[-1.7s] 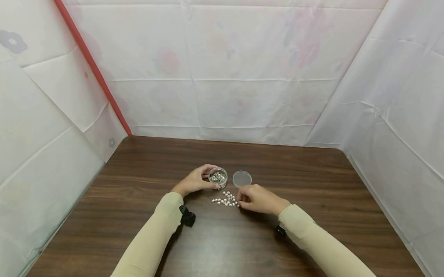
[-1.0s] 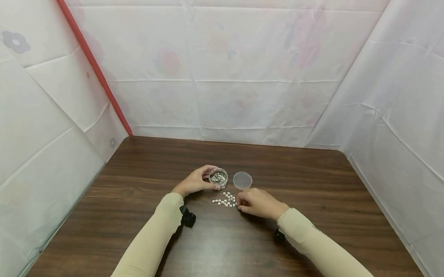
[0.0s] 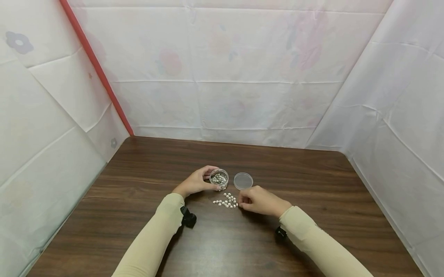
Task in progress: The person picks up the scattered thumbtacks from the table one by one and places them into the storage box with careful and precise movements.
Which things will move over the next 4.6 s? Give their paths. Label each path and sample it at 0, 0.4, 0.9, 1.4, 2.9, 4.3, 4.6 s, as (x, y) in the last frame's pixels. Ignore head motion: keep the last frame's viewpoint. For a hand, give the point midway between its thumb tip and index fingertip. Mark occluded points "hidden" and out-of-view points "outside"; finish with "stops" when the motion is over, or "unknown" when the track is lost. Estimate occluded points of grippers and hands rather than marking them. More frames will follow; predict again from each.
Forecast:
silver thumbtack: (239, 204) (240, 195) (235, 184) (229, 178) hidden hidden hidden
right hand: (234, 206) (234, 197) (230, 185) (223, 179) (222, 180) (232, 202) unknown

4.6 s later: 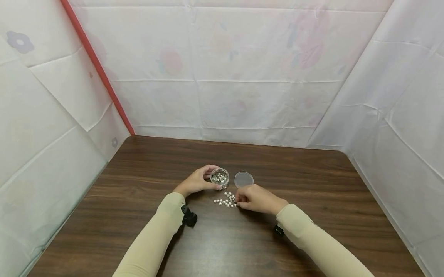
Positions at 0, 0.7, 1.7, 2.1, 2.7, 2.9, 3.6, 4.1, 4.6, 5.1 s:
silver thumbtack: (237, 203) (237, 203) (237, 192) (235, 184) (228, 177) (223, 176) hidden hidden hidden hidden

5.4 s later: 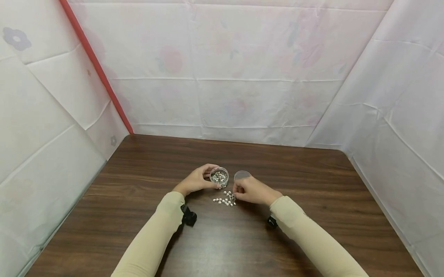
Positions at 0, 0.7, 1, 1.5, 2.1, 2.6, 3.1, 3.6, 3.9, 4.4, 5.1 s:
silver thumbtack: (234, 198) (234, 197) (234, 196) (235, 194) (234, 185) (233, 179) (227, 174) (223, 173) hidden hidden hidden
right hand: (229, 195) (229, 197) (229, 197) (230, 195) (229, 186) (229, 181) (222, 176) (218, 174) (216, 173) (221, 174) (226, 187)

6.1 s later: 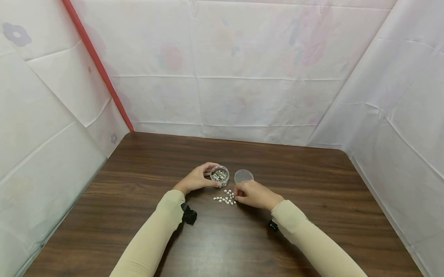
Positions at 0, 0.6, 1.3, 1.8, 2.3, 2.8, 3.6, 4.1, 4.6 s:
silver thumbtack: (235, 199) (235, 198) (236, 197) (236, 194) (235, 185) (231, 178) (227, 172) (223, 171) hidden

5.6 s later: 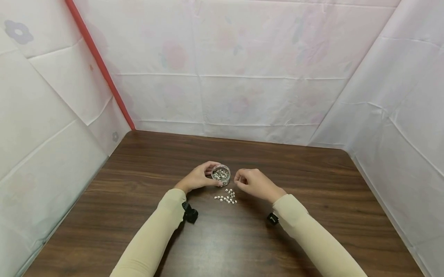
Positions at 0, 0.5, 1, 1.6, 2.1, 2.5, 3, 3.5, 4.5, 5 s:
silver thumbtack: (236, 202) (236, 202) (236, 202) (235, 202) (236, 201) (236, 201) (235, 195) (232, 181) (225, 172) hidden
right hand: (230, 183) (231, 193) (230, 202) (230, 204) (231, 203) (231, 203) (230, 198) (227, 183) (219, 174) (221, 175)

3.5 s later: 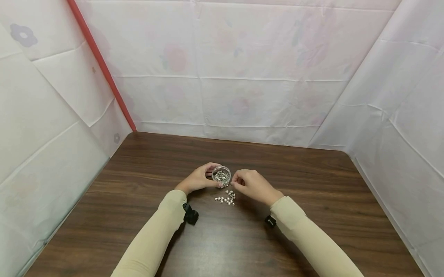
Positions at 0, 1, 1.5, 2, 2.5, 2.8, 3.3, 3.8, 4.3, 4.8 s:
silver thumbtack: (232, 182) (225, 173) hidden hidden hidden hidden hidden hidden hidden hidden
right hand: (227, 184) (219, 175) (221, 176) (224, 182) (226, 189) (228, 192) stops

